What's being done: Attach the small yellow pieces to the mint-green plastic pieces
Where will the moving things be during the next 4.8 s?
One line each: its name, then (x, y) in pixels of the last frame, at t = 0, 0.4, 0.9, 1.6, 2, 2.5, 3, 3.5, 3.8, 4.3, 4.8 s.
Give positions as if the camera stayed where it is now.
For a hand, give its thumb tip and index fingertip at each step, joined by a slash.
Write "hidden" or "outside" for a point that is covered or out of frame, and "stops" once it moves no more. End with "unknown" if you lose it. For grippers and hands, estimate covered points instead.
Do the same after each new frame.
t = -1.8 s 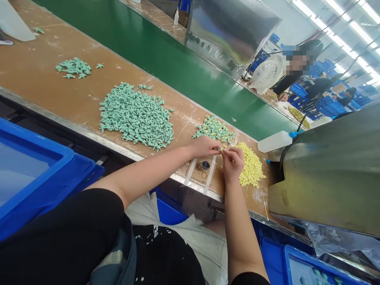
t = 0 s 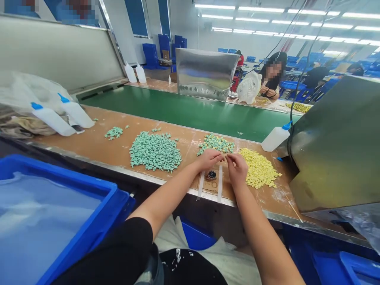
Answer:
mint-green plastic piece: hidden hidden hidden hidden (209, 139) (212, 143) (223, 146) (225, 153) (225, 154) (222, 154) (216, 148)
small yellow piece: (225, 156) (225, 156) (224, 160) (224, 160) (214, 171) (210, 174) (228, 153) (227, 154) (227, 155) (224, 154) (217, 147)
left hand: (224, 157)/(222, 163) (225, 156)/(220, 163) (221, 155)/(215, 162) (193, 135)/(192, 132) (210, 139)/(209, 137) (212, 142)/(211, 140) (224, 154)/(223, 147) (226, 157)/(225, 151) (224, 158)/(224, 152) (224, 154)/(218, 152) (216, 146)/(207, 146)
right hand: (228, 157)/(226, 156) (227, 157)/(224, 156) (225, 161)/(223, 162) (223, 160)/(222, 162) (214, 171)/(214, 172) (212, 172)/(211, 174) (228, 155)/(229, 156) (227, 155)/(226, 156) (226, 156)/(227, 158) (225, 156)/(223, 154) (238, 154)/(236, 151)

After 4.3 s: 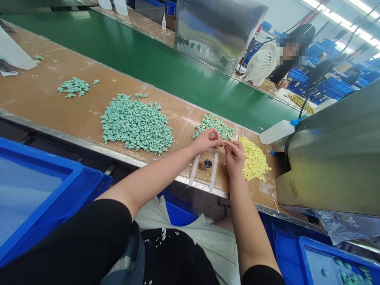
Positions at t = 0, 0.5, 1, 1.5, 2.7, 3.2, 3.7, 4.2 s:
mint-green plastic piece: (222, 142) (218, 134) (215, 133) (216, 131) hidden hidden hidden hidden
small yellow piece: (224, 142) (219, 133) (216, 132) (217, 129) hidden hidden hidden hidden
small yellow piece: hidden hidden hidden hidden (231, 146) (228, 148) (224, 159) (210, 166)
left hand: (226, 142)/(217, 138) (219, 131)/(208, 130) (215, 129)/(205, 129) (217, 130)/(206, 130) (229, 147)/(227, 151) (231, 147)/(227, 152) (197, 134)/(191, 137) (167, 134)/(165, 136)
right hand: (226, 145)/(223, 142) (240, 145)/(237, 140) (249, 148)/(247, 144) (231, 159)/(230, 161) (229, 148)/(229, 145) (229, 149)/(228, 148) (225, 159)/(222, 160) (211, 166)/(208, 168)

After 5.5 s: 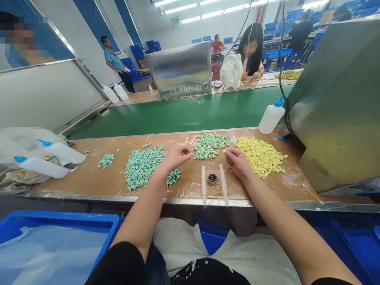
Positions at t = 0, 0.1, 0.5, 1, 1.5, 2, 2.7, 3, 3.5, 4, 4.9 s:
mint-green plastic piece: (192, 152) (201, 151) (213, 153) (215, 155) (215, 159) (215, 159) (207, 156) hidden hidden hidden hidden
small yellow piece: (224, 150) (225, 150) (222, 150) (218, 154) (216, 159) (217, 161) hidden hidden hidden hidden hidden
small yellow piece: hidden hidden hidden hidden hidden hidden hidden (230, 153) (230, 156) (216, 159) (212, 180)
left hand: (192, 156)/(190, 157) (204, 154)/(201, 154) (216, 154)/(212, 154) (218, 158)/(217, 160) (218, 161)/(214, 166) (215, 161)/(213, 164) (214, 155)/(215, 158) (216, 157)/(216, 163) (214, 152)/(214, 160) (218, 159)/(216, 166) (182, 161)/(182, 157)
right hand: (225, 151)/(224, 152) (226, 151)/(224, 152) (223, 152)/(223, 154) (219, 154)/(218, 155) (215, 159)/(217, 161) (217, 160)/(218, 151) (237, 169)/(241, 173) (231, 156)/(233, 158) (229, 157)/(230, 159) (216, 160)/(216, 158) (213, 180)/(214, 182)

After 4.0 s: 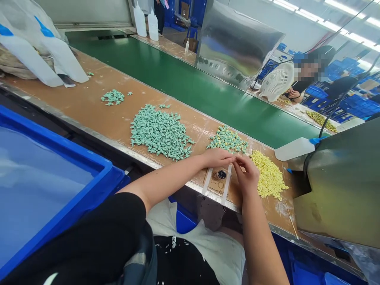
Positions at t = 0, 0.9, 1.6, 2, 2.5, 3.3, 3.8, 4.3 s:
mint-green plastic piece: hidden hidden (231, 154) (233, 158) (233, 158) (231, 162) (226, 154) hidden
small yellow piece: (233, 160) (223, 177) (239, 162) (241, 160) (236, 159) (234, 162) (227, 154) hidden
left hand: (235, 160)/(228, 165) (197, 143)/(196, 139) (235, 152)/(235, 154) (236, 163)/(235, 156) (234, 162)/(233, 161) (231, 164)/(226, 166) (224, 156)/(225, 155) (234, 152)/(231, 154)
right hand: (234, 161)/(233, 158) (226, 178)/(223, 180) (240, 163)/(239, 164) (242, 161)/(241, 161) (238, 161)/(236, 161) (234, 163)/(235, 168) (253, 180)/(254, 180) (253, 186)/(250, 187)

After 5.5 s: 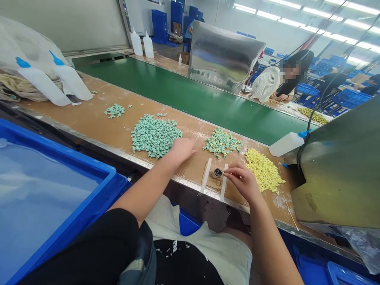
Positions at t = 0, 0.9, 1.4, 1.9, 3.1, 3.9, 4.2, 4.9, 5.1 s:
mint-green plastic piece: hidden (226, 147) (231, 148) (236, 149) (231, 156) (233, 155) (234, 154) (231, 163) (231, 163)
small yellow piece: (223, 173) (239, 154) (250, 154) (249, 154) (233, 157) (234, 155) (236, 153) (231, 163) (231, 163)
left hand: (199, 152)/(193, 150) (228, 151)/(222, 148) (233, 148)/(225, 146) (236, 149)/(238, 149) (229, 157)/(232, 157) (234, 160)/(236, 159) (235, 156)/(237, 156) (227, 163)/(227, 164) (226, 157)/(227, 159)
right hand: (224, 173)/(223, 175) (243, 155)/(240, 160) (252, 153)/(245, 158) (250, 153)/(243, 158) (233, 157)/(232, 160) (233, 156)/(237, 152) (238, 157)/(240, 152) (250, 162)/(251, 160) (243, 169)/(243, 169)

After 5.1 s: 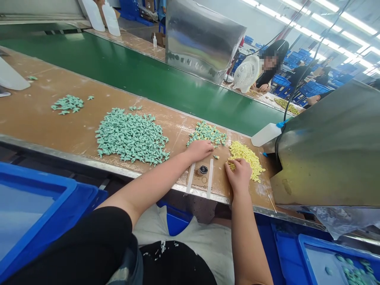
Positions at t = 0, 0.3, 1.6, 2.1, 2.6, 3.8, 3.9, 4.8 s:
mint-green plastic piece: hidden hidden hidden hidden (170, 160) (210, 148) (214, 149) (212, 153)
small yellow piece: hidden hidden (218, 152) (211, 168) (204, 172) (226, 151) (224, 151) (215, 152)
left hand: (211, 152)/(212, 153) (216, 161)/(219, 163) (223, 150)/(216, 158) (173, 156)/(168, 155) (165, 162)/(165, 162) (210, 153)/(209, 150) (215, 154)/(214, 151) (213, 157)/(208, 160)
right hand: (227, 162)/(228, 162) (229, 162)/(229, 163) (218, 154)/(218, 154) (212, 170)/(211, 171) (204, 172)/(204, 174) (226, 153)/(224, 155) (225, 153)/(224, 154) (215, 154)/(214, 156)

